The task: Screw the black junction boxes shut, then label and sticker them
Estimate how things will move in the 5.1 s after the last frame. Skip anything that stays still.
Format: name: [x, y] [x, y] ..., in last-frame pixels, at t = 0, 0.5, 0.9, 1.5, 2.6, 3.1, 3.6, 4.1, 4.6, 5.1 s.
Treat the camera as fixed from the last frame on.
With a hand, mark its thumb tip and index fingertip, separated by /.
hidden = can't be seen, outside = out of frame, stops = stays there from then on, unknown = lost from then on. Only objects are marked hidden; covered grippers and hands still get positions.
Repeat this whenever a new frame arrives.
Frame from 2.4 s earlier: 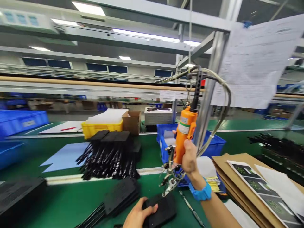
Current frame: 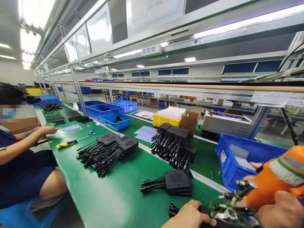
orange electric screwdriver: hidden [270, 184] [272, 196] [257, 154] [282, 164] [247, 183] outside [284, 188] [294, 179] outside
black junction box with cables: [214, 222] [217, 224] [214, 220] [217, 226] [218, 226] [212, 216] [206, 205] [177, 177] stops
black junction box with cables: hidden hidden hidden hidden hidden hidden [219, 227] [219, 227] [210, 219] [214, 224]

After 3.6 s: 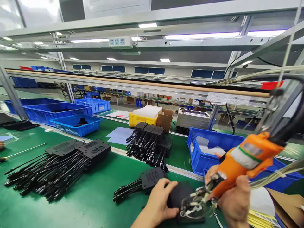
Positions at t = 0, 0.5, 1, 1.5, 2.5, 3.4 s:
orange electric screwdriver: [242, 161] [228, 165] [232, 157] [237, 149] [228, 162] [205, 157]
black junction box with cables: [180, 195] [154, 176] stops
black junction box with cables: [190, 217] [190, 217] [183, 207] [186, 210] [188, 211] [189, 209]
left hand: [172, 212]/[176, 183] [169, 203]/[172, 185] [187, 215]/[180, 198] outside/[184, 207] outside/[186, 207] outside/[187, 206]
right hand: [238, 171]/[213, 158] [228, 169]/[213, 163] unknown

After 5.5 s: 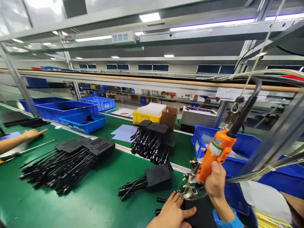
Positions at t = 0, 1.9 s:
orange electric screwdriver: [214, 156] [227, 169]
left hand: outside/[198, 209] outside/[193, 205]
right hand: [214, 160]/[202, 158] [220, 177]/[206, 171]

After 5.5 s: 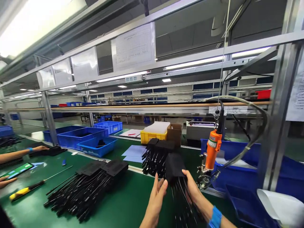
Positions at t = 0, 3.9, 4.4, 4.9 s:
stack of black junction boxes: hidden [148, 206] outside outside
left hand: [164, 180]/[156, 174] [139, 221]/[137, 199] unknown
right hand: [181, 168]/[173, 173] [156, 211]/[156, 189] outside/[208, 218] outside/[204, 217]

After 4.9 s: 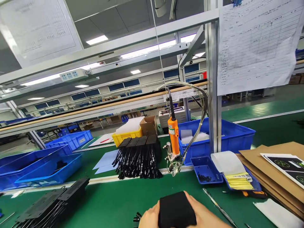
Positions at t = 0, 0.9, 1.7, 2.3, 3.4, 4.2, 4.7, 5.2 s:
orange electric screwdriver: [174, 136] [173, 136] [180, 130] [182, 136] [193, 139] [187, 128] [183, 143] hidden
stack of black junction boxes: [176, 210] [186, 203] stops
left hand: [173, 218]/[168, 206] [191, 224]/[182, 201] [187, 223]/[182, 201] [187, 222]/[181, 199] [184, 220]/[181, 199] [184, 217]/[182, 199] [185, 216]/[182, 198] [185, 219]/[181, 198]
right hand: outside/[176, 196] [168, 140]/[168, 138] [180, 131]/[173, 132] [183, 139]/[177, 141] [192, 145]/[186, 143] [187, 134]/[177, 132] [181, 153]/[175, 148] unknown

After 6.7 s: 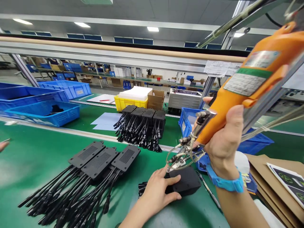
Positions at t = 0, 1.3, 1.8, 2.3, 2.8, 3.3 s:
orange electric screwdriver: [242, 89] [255, 94] [215, 127] [245, 136] [256, 122] [238, 134]
black junction box with cables: [183, 179] [182, 177] [180, 175] [177, 174] [160, 164] [160, 165]
right hand: [241, 105]/[207, 100] [264, 107]/[217, 104] [207, 139]/[191, 133] [237, 153]/[206, 140] [259, 132]/[227, 124] [235, 142]/[217, 136]

